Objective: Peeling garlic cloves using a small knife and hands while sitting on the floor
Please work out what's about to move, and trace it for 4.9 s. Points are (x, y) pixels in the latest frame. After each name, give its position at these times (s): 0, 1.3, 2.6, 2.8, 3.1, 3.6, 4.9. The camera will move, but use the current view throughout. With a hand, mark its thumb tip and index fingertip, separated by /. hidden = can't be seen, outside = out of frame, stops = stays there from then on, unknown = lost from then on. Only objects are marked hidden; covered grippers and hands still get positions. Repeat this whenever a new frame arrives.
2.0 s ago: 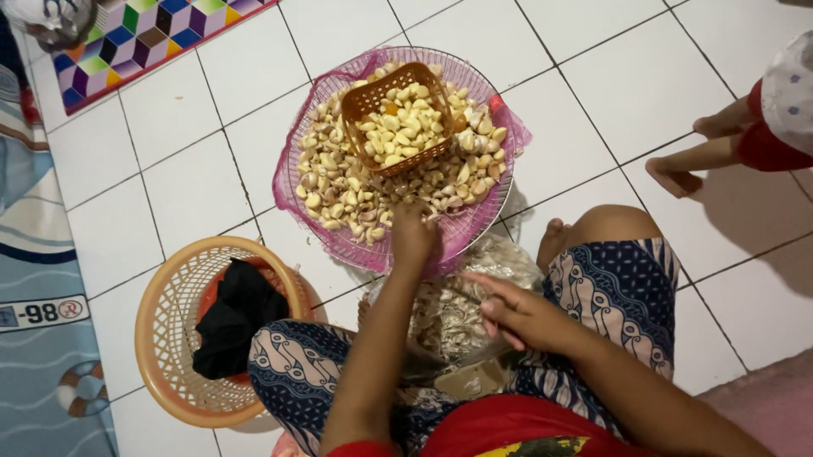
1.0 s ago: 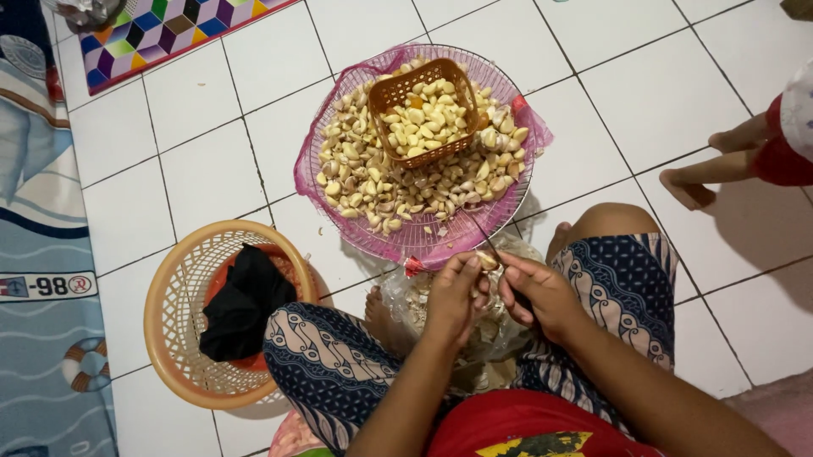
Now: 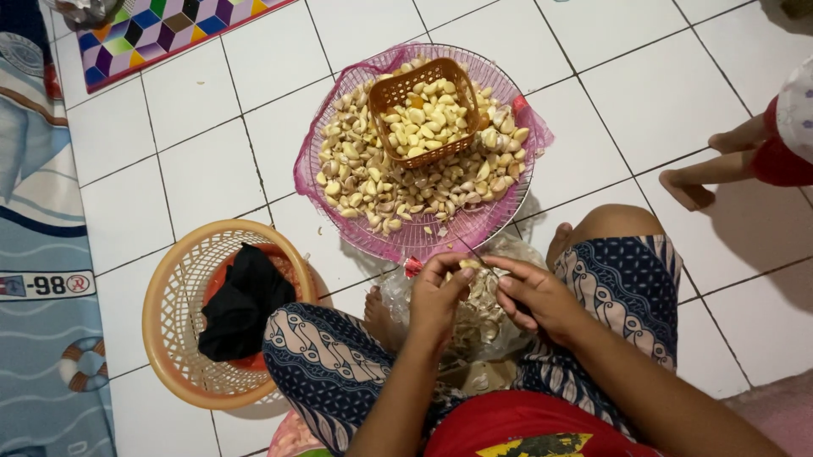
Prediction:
small knife: (484, 263) (481, 315) (480, 268) (480, 265) (481, 262) (476, 266) (471, 301)
garlic clove: hidden hidden hidden hidden (482, 273) (469, 269) (425, 158)
left hand: (470, 271)/(464, 255) (446, 227)/(435, 228) (477, 272)/(474, 272) (480, 273)/(478, 273) (486, 277)/(478, 270) (469, 275)/(463, 261) (404, 137)/(399, 120)
right hand: (506, 282)/(486, 259) (490, 320)/(468, 294) (499, 287)/(483, 259) (497, 286)/(484, 261) (496, 280)/(485, 260) (500, 287)/(484, 264) (487, 309)/(470, 292)

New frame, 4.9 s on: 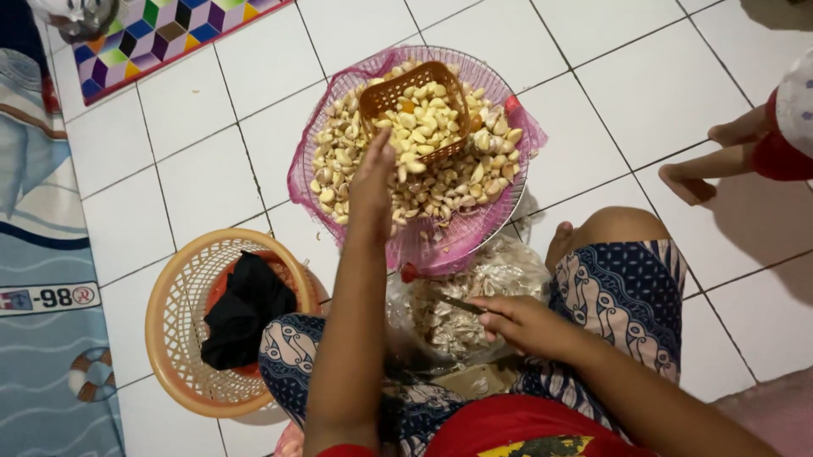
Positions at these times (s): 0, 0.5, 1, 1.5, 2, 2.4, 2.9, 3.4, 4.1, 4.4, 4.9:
small knife: (467, 307) (475, 313) (490, 266) (496, 256) (490, 262) (467, 284) (462, 289) (467, 280) (470, 265) (459, 286) (461, 313)
garlic clove: hidden hidden hidden hidden hidden hidden (455, 260) (467, 291) (462, 294) (380, 263) hidden
left hand: (391, 146)/(387, 129) (442, 235)/(436, 226) (424, 226)/(424, 219) (440, 251)/(433, 230) (393, 169)/(389, 163) (399, 224)/(395, 224) (444, 255)/(444, 261) (460, 276)/(458, 282) (457, 297)/(459, 276) (374, 248)/(379, 241) (382, 233)/(379, 229)
right hand: (484, 315)/(466, 299) (489, 325)/(483, 313) (505, 288)/(501, 272) (511, 275)/(509, 262) (505, 278)/(500, 264) (487, 298)/(476, 280) (481, 307)/(472, 256) (487, 298)/(471, 269) (494, 286)/(476, 259) (485, 300)/(463, 277) (478, 327)/(452, 297)

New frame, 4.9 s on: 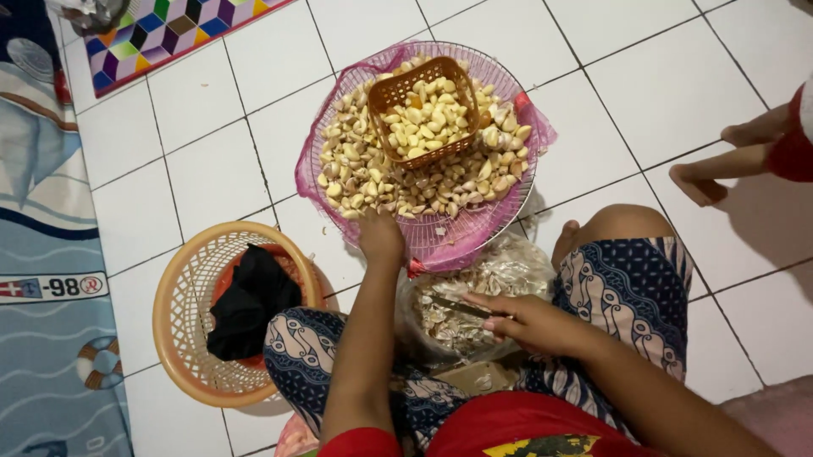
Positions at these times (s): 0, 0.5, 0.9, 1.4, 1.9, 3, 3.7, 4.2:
small knife: (470, 307) (471, 278) (474, 275) (481, 265) (462, 305) (480, 268) (490, 258) (501, 246)
garlic clove: hidden (463, 259) (472, 285) (472, 287) (392, 183) hidden hidden hidden
garlic clove: hidden hidden hidden hidden hidden (470, 240) (488, 260) (490, 253)
left hand: (391, 226)/(388, 223) (451, 263)/(461, 254) (469, 279)/(470, 273) (471, 290)/(472, 272) (378, 163)/(394, 162) (469, 234)/(470, 229) (488, 269)/(485, 252) (483, 273)/(477, 250)
right hand: (486, 322)/(461, 291) (496, 298)/(484, 245) (498, 292)/(478, 267) (509, 285)/(490, 264) (484, 314)/(463, 298) (496, 289)/(488, 242) (510, 277)/(495, 250) (519, 271)/(505, 245)

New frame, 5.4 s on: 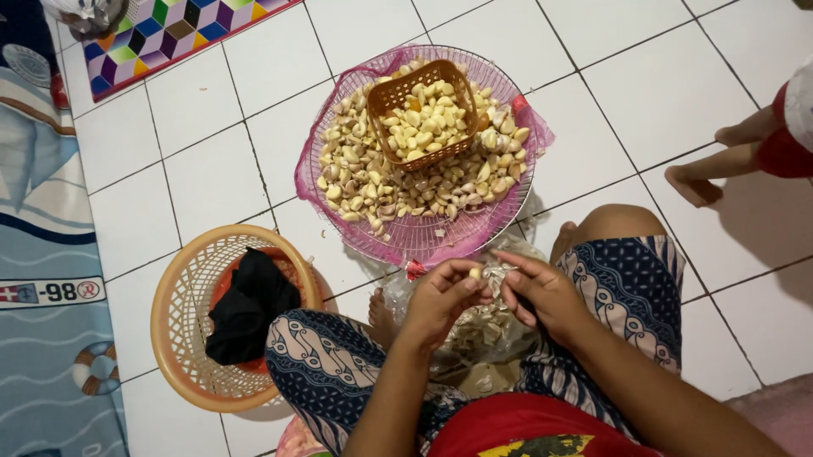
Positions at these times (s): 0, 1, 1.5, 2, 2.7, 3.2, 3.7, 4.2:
small knife: (499, 260) (494, 259) (477, 271) (495, 260) (463, 311) (468, 277) (472, 274) (494, 268)
garlic clove: hidden hidden hidden hidden hidden (464, 258) (470, 263) (476, 274)
left hand: (472, 279)/(476, 265) (467, 278)/(469, 267) (465, 276)/(469, 264) (477, 277)/(477, 254) (385, 230)/(379, 228) (460, 254)/(458, 250) (472, 270)/(467, 263) (465, 275)/(469, 264)
right hand: (514, 275)/(498, 251) (510, 277)/(492, 253) (500, 290)/(482, 264) (511, 276)/(494, 251) (482, 320)/(461, 303) (489, 296)/(481, 252) (492, 294)/(483, 267) (507, 281)/(491, 250)

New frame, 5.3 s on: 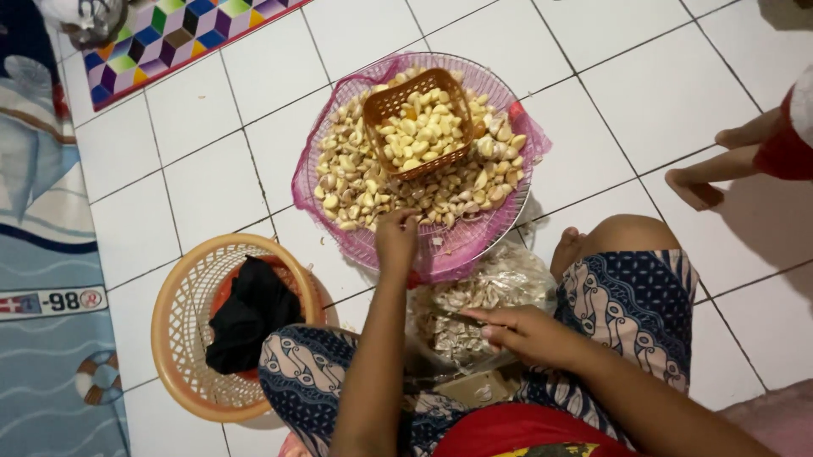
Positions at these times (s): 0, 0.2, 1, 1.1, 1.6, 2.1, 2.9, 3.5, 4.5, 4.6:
small knife: (462, 319) (473, 320) (461, 302) (465, 303) (471, 274) (472, 273) (504, 254) (467, 274) (471, 274) (477, 269)
garlic clove: hidden hidden hidden hidden (456, 239) (475, 283) (450, 266) hidden hidden hidden
left hand: (416, 223)/(420, 215) (448, 209)/(443, 222) (397, 184)/(402, 198) (393, 217)/(402, 225) (450, 243)/(455, 229) (469, 277)/(467, 271) (449, 276)/(452, 262) (467, 284)/(468, 277) (473, 287)/(471, 279) (475, 287)/(474, 275)
right hand: (484, 332)/(463, 314) (487, 329)/(462, 306) (487, 318)/(464, 292) (487, 316)/(469, 283) (494, 294)/(487, 246) (495, 297)/(478, 263) (517, 274)/(501, 246) (491, 294)/(478, 265) stops

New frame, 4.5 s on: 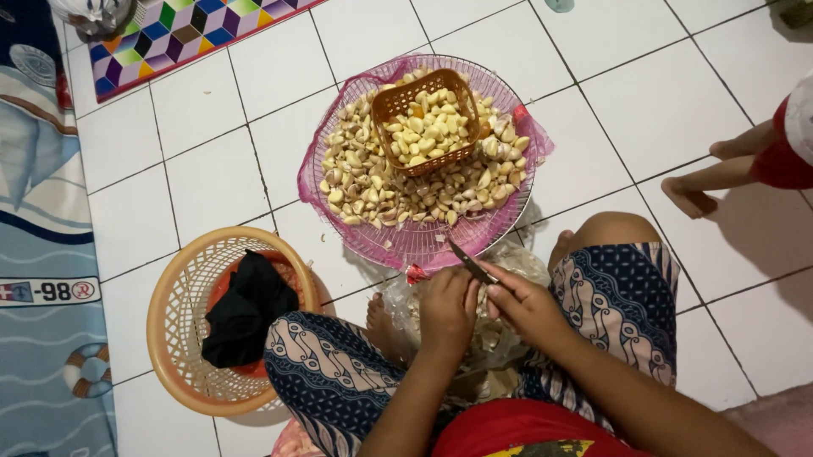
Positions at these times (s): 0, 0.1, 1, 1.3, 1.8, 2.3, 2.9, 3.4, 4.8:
small knife: (476, 269) (483, 265) (477, 269) (492, 267) (472, 301) (467, 305) (461, 315) stops
left hand: (479, 282)/(477, 274) (481, 281)/(480, 270) (461, 283)/(465, 274) (465, 286)/(467, 264) (329, 213)/(334, 201) (378, 239)/(385, 221) (406, 244)/(403, 233) (407, 232)/(401, 238) (418, 235)/(419, 220)
right hand: (496, 289)/(484, 262) (499, 284)/(485, 261) (502, 290)/(485, 265) (509, 283)/(494, 255) (489, 316)/(474, 294) (484, 320)/(467, 289) (482, 330)/(458, 304) stops

